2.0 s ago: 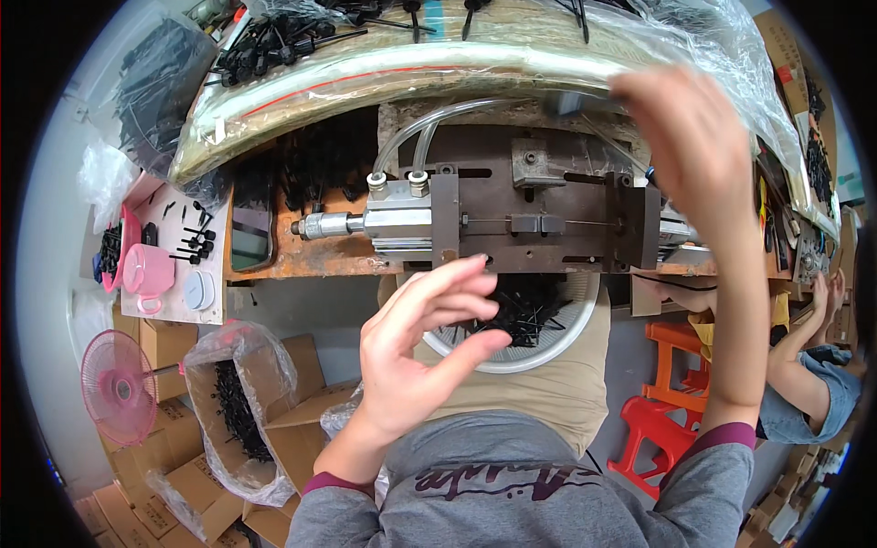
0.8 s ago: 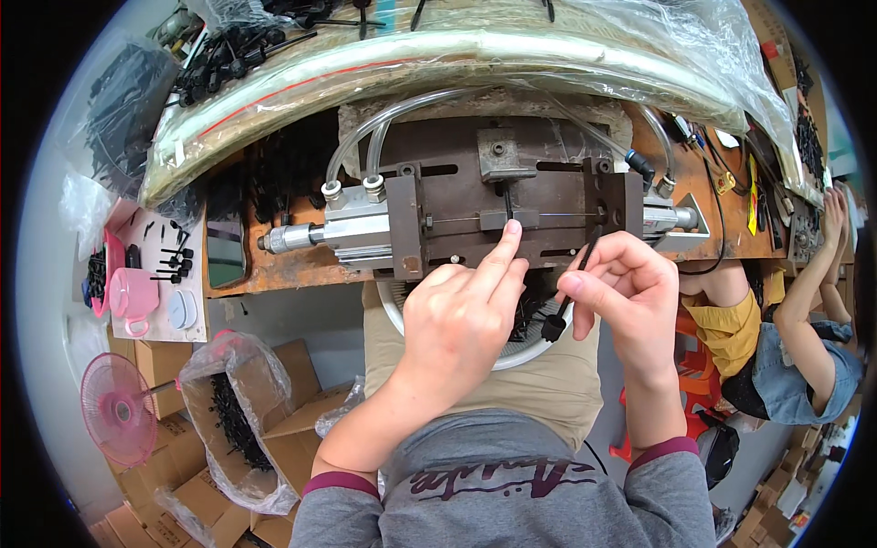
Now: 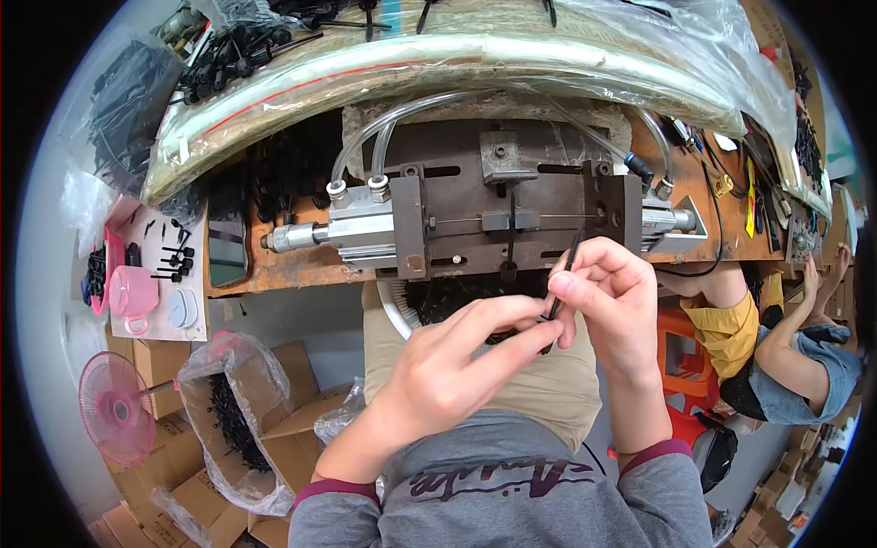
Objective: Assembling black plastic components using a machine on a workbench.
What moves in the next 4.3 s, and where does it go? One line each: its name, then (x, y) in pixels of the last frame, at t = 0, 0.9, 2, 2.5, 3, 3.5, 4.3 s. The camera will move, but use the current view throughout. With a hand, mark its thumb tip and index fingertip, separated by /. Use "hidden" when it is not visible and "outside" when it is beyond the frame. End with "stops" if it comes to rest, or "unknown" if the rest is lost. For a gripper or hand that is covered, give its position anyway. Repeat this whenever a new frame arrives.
black plastic stem with cap: (562, 290) (547, 334) (540, 339) (514, 238) (510, 206) (508, 229) hidden
left hand: (525, 357)/(549, 325) (509, 400)/(520, 371) (510, 397)/(519, 369) (511, 327)/(515, 304) (507, 291)/(509, 267) (564, 436)/(594, 365) (439, 526)/outside
right hand: (559, 274)/(560, 271) (581, 259)/(554, 277) (559, 286)/(543, 282) (555, 296)/(543, 290) (550, 315)/(544, 306) (565, 310)/(559, 306) (541, 317)/(535, 311)

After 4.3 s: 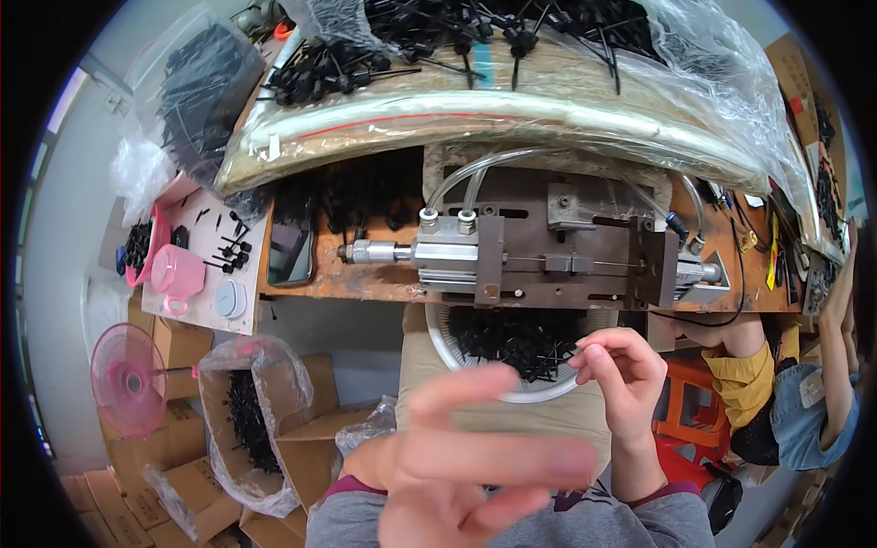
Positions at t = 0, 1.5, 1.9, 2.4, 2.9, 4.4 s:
left hand: (509, 505)/outside outside outside (351, 534)/(373, 495) (436, 354)/(429, 349) (505, 363)/(514, 355)
right hand: (585, 349)/(580, 343) (530, 228)/(527, 221) (465, 20)/outside (371, 23)/outside (410, 49)/outside (578, 68)/(571, 24)

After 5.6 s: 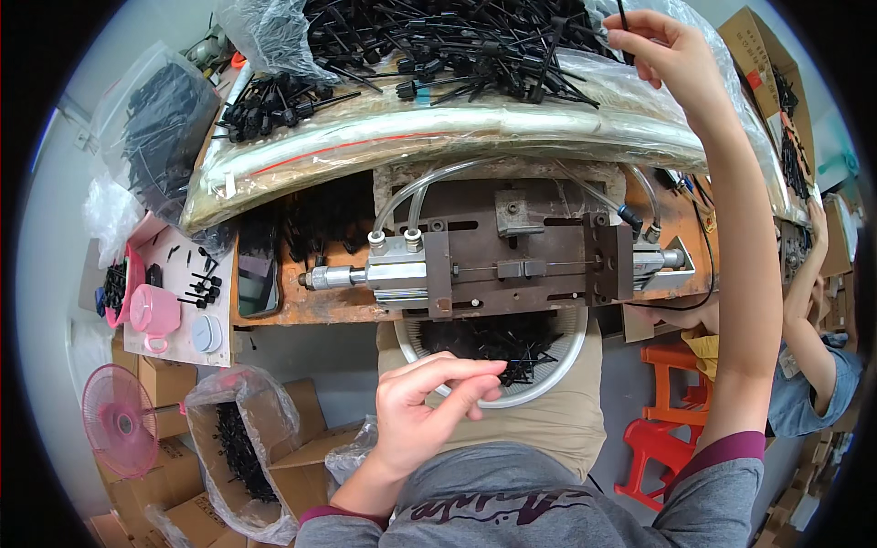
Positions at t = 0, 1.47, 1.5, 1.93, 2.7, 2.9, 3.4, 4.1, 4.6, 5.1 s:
black plastic stem with cap: hidden (519, 259) (519, 258) (517, 258) (525, 291) hidden hidden hidden hidden hidden
black plastic stem with cap: (623, 27) (609, 273) (609, 276) (584, 306) (540, 286) (515, 267) (518, 262) (514, 257) (517, 293) (520, 339)
black plastic stem with cap: hidden hidden hidden hidden hidden hidden (560, 90) (628, 78) (573, 268) (529, 332)
left hand: (500, 385)/(491, 365) (520, 331)/(521, 311) (519, 330)/(521, 311) (522, 326)/(520, 309) (538, 358)/(551, 317) (521, 341)/(524, 310) (521, 333)/(524, 314) (522, 329)/(520, 313) (545, 353)/(533, 292) (520, 392)/(513, 362)
right hand: (614, 38)/(608, 30) (597, 272)/(593, 272) (594, 277)/(592, 278) (562, 307)/(585, 315) (547, 261)/(553, 264) (584, 120)/(591, 109) (564, 97)/(580, 95) (635, 73)/(643, 75) (571, 251)/(573, 243) (542, 261)/(528, 274)

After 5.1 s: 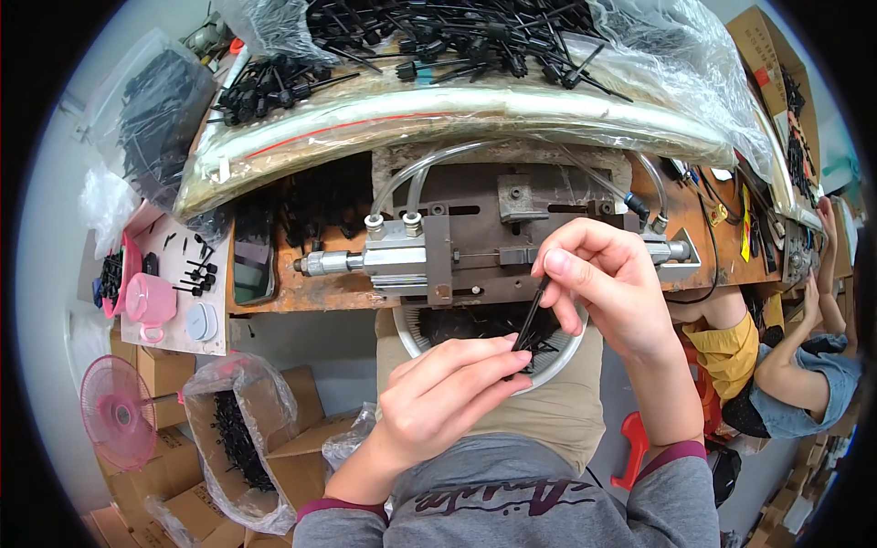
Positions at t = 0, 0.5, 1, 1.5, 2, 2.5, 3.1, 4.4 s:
black plastic stem with cap: (526, 329) (411, 347) (358, 355) (258, 235) hidden hidden hidden hidden
left hand: (524, 384)/(519, 353) (438, 396)/(406, 368) (384, 398)/(348, 382) (296, 265)/(252, 241) (246, 53)/(237, 49) (258, 74)/(239, 69) unknown
right hand: (553, 248)/(536, 261) (240, 47)/(236, 49) outside (357, 137)/(359, 133) (492, 300)/(480, 295) (531, 331)/(519, 325) (527, 346)/(518, 341) (587, 79)/(585, 49)

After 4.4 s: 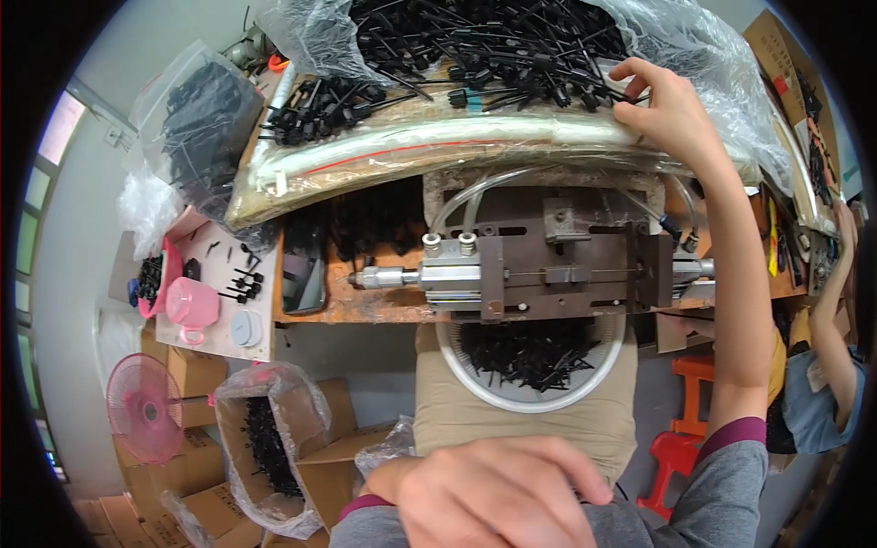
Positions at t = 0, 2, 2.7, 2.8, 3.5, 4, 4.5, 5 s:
black plastic stem with cap: hidden (630, 247) (640, 274) (634, 279) (622, 281) (577, 300) (563, 269) (562, 266)
black plastic stem with cap: hidden (644, 234) (657, 266) (654, 268) (623, 305) (592, 302) (642, 294) (627, 307)
left hand: outside (655, 518)/(620, 513) (594, 410)/(560, 379) (579, 382)/(555, 368) (568, 367)/(530, 349) (571, 349)/(571, 311) (566, 337)/(567, 317) (568, 337)/(567, 317)
right hand: (618, 103)/(614, 72) (617, 264)/(615, 252) (628, 300)/(630, 286) (625, 302)/(627, 288) (602, 334)/(613, 318) (583, 352)/(590, 324) (637, 353)/(643, 293) (594, 363)/(617, 327)

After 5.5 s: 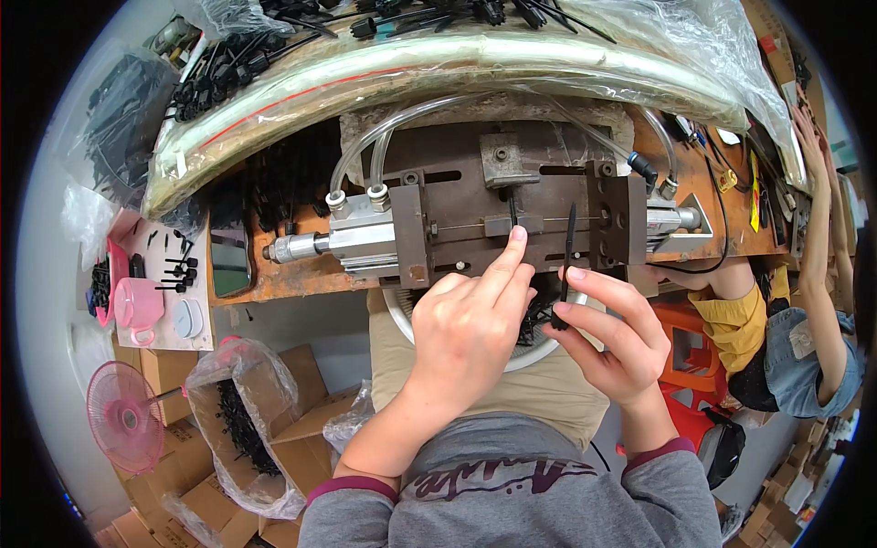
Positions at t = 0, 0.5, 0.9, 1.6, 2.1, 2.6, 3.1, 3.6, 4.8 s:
black plastic stem with cap: (566, 267) (548, 246) (515, 213) (514, 208) hidden hidden hidden hidden hidden
black plastic stem with cap: hidden hidden hidden hidden hidden outside (551, 228) (514, 214) hidden
black plastic stem with cap: hidden hidden hidden hidden hidden outside (567, 217) (649, 243) (513, 207)
left hand: (523, 296)/(520, 273) (519, 306)/(518, 285) (512, 373)/(507, 348) (494, 361)/(478, 342) (483, 357)/(462, 349) (497, 367)/(466, 341) (550, 298)/(554, 263) (521, 296)/(521, 273) (512, 374)/(517, 333)
right hand: (546, 331)/(562, 306) (548, 306)/(556, 285) (533, 297)/(531, 280) (520, 284)/(527, 248) outside outside (563, 234)/(563, 179) (622, 269)/(634, 220) (536, 292)/(529, 273)

